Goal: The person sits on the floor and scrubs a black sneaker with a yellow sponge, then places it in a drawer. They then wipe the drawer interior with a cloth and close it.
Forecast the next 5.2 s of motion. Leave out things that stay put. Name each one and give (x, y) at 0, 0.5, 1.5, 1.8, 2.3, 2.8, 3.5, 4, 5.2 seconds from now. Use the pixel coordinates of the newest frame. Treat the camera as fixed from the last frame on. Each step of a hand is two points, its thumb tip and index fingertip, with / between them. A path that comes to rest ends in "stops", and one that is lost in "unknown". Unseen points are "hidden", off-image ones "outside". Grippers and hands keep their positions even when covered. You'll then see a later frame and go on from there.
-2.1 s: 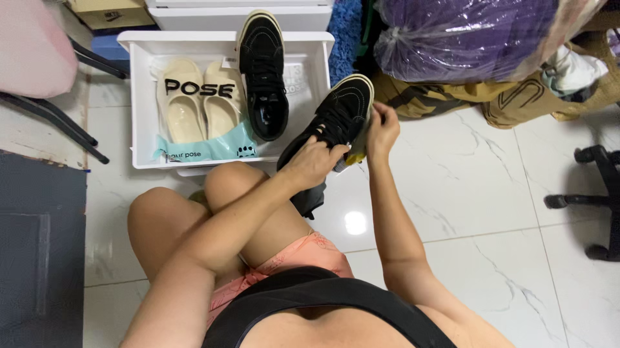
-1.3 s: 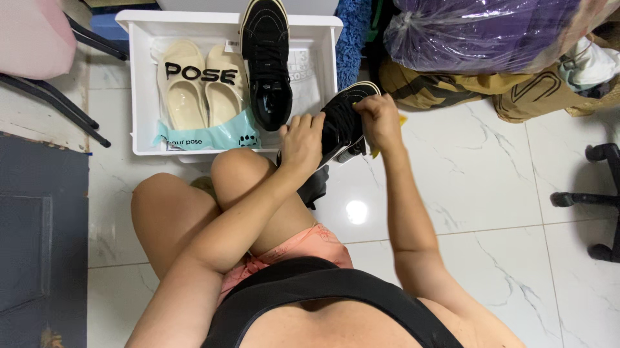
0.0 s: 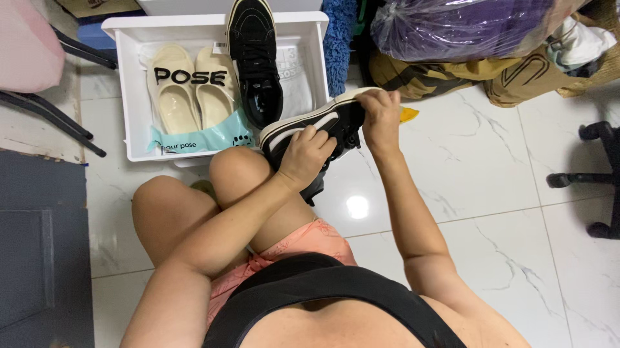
black high-top sneaker: (325, 129) (319, 135) (332, 154) (341, 126) (326, 128) (321, 130) (318, 130) (316, 131) (320, 141)
gray and yellow cloth: (403, 114) (376, 149) (381, 182) (370, 172) (353, 166) (344, 178) (353, 161) (353, 152) (346, 135)
left hand: (327, 149)/(334, 142) (330, 160)/(330, 161) (338, 137)/(338, 139) (339, 103)/(347, 101) (336, 123)/(308, 89) (323, 119)/(308, 90) (318, 116)/(304, 89) (319, 119)/(303, 91) (326, 119)/(297, 90)
right hand: (369, 103)/(360, 97) (374, 116)/(368, 111) (363, 147)/(360, 145) (368, 136)/(365, 133) (353, 138)/(350, 132) (334, 154)/(330, 153) (331, 183)/(318, 179) (334, 139)/(324, 136) (341, 101)/(342, 101)

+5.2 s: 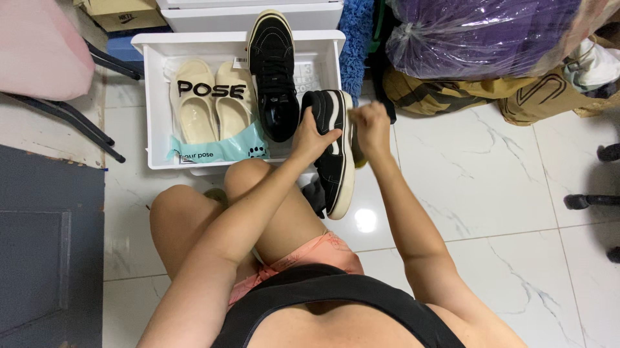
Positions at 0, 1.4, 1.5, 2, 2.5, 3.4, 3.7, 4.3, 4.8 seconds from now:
black high-top sneaker: (332, 152) (332, 138) (329, 135) (329, 143) (330, 142) (325, 139) stops
gray and yellow cloth: (357, 147) (344, 152) (338, 162) (376, 150) (359, 133) (359, 174) (355, 179) (368, 192) (350, 179)
left hand: (339, 131)/(311, 102) (329, 119)/(336, 110) (324, 115)/(331, 104) (325, 118)/(313, 85) (322, 117)/(314, 82) (315, 114)/(305, 80) (315, 114)/(306, 82) (315, 113)/(304, 83) (310, 109)/(313, 93)
right hand: (354, 114)/(355, 114) (350, 115)/(351, 110) (340, 131)/(341, 132) (342, 132)/(337, 120) (362, 96)/(357, 90) (343, 140)/(340, 140) (336, 162)/(329, 159) (341, 172)/(330, 166) (338, 154)/(325, 145)

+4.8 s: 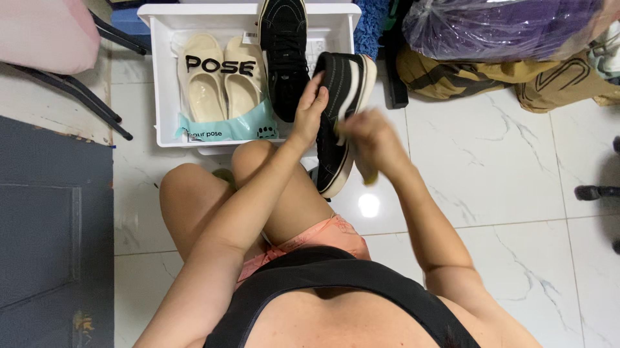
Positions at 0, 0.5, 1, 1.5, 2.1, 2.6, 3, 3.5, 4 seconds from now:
gray and yellow cloth: (365, 162) (373, 169) (371, 155) (384, 131) (371, 152) (363, 159) (369, 168) (378, 144) (382, 139)
left hand: (324, 88)/(328, 71) (323, 89)/(321, 65) (326, 91)/(326, 68) (332, 98)/(330, 71) (328, 93)/(331, 69) (332, 93)/(332, 69) (331, 95)/(329, 70) (338, 102)/(331, 73) (336, 104)/(327, 72)
right hand: (354, 136)/(340, 126) (348, 139)/(337, 134) (364, 120)/(348, 111) (360, 83)/(351, 76) (339, 115)/(337, 90) (353, 131)/(352, 122) (356, 140)/(352, 131) (370, 114)/(361, 107) (370, 101)/(361, 96)

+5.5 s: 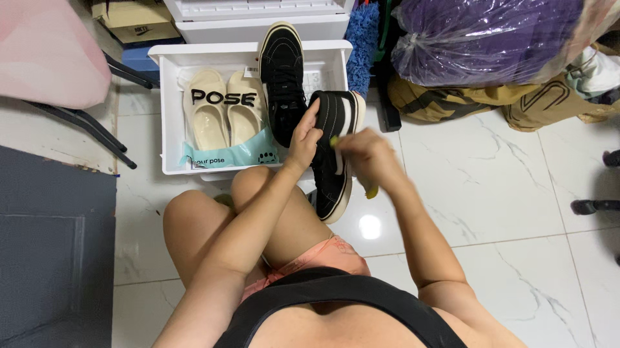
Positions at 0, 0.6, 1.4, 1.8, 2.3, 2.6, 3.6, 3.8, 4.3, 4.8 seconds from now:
black high-top sneaker: (334, 153) (334, 155) (332, 157) (331, 156) (337, 155) (354, 140) (377, 134) (372, 140) (371, 151) (367, 164)
gray and yellow cloth: (367, 180) (359, 158) (388, 139) (366, 173) (386, 186) (391, 167) (391, 188) (391, 195) (439, 178) (396, 185)
left hand: (318, 132)/(320, 100) (337, 135)/(318, 100) (334, 134)/(318, 102) (328, 129)/(313, 102) (332, 118)/(330, 106) (347, 137)/(341, 103) (384, 133)/(370, 125) (375, 144)/(363, 136) (374, 149)/(365, 140) (356, 158)/(348, 150)
right hand: (352, 151)/(341, 143) (362, 119)/(356, 110) (351, 123)/(344, 110) (350, 139)/(343, 128) (383, 158)/(374, 151) (405, 133)/(404, 126) (414, 151)/(417, 137) (411, 153)/(411, 140) (400, 167)/(395, 160) (398, 159)/(392, 156)

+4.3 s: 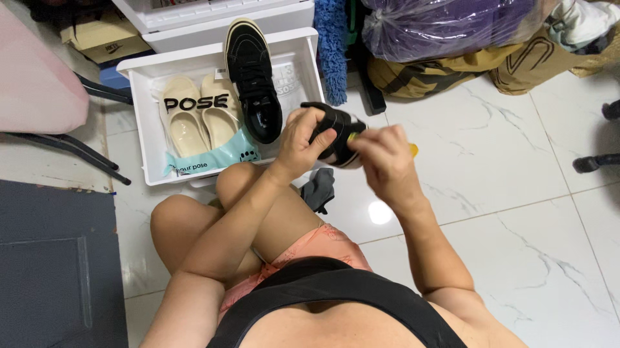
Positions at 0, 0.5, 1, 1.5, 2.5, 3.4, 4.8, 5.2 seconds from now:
black high-top sneaker: (335, 134) (322, 153) (271, 188) (290, 102) (291, 64) (282, 69) (270, 93) (270, 92)
gray and yellow cloth: (402, 152) (365, 166) (379, 177) (385, 179) (315, 163) (320, 165) (329, 159) (345, 154)
left hand: (336, 132)/(328, 125) (320, 144)/(312, 137) (338, 184)/(333, 162) (327, 165)/(327, 164) (301, 96)/(303, 98) (299, 91)/(301, 88) (293, 109)/(288, 109) (278, 107)/(262, 101)
right hand: (364, 147)/(356, 140) (364, 139)/(356, 137) (387, 143)/(379, 136) (345, 130)/(347, 127) (311, 114)/(315, 108) (312, 117)/(319, 107) (316, 121)/(311, 111) (332, 108)/(332, 108)

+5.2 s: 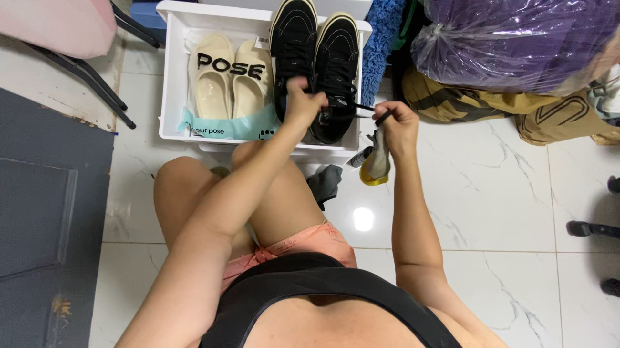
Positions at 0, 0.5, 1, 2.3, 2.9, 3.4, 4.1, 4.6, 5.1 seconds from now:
gray and yellow cloth: (377, 158) (381, 163) (370, 138) (377, 145) (375, 157) (376, 139) (368, 148) (373, 139) (363, 164)
left hand: (322, 93)/(307, 82) (368, 73)/(374, 70) (345, 98)/(351, 96) (323, 85)/(319, 85) (361, 90)/(360, 83) (354, 102)/(359, 84) (350, 104)/(345, 104) (345, 107)/(343, 94) (305, 96)/(308, 89)
right hand: (378, 109)/(378, 108) (368, 127)/(356, 123) (380, 80)/(377, 75) (376, 102)/(379, 93) (359, 115)/(363, 110) (363, 93)/(362, 92) (356, 100)/(356, 99) (361, 90)/(364, 90) (342, 115)/(343, 116)

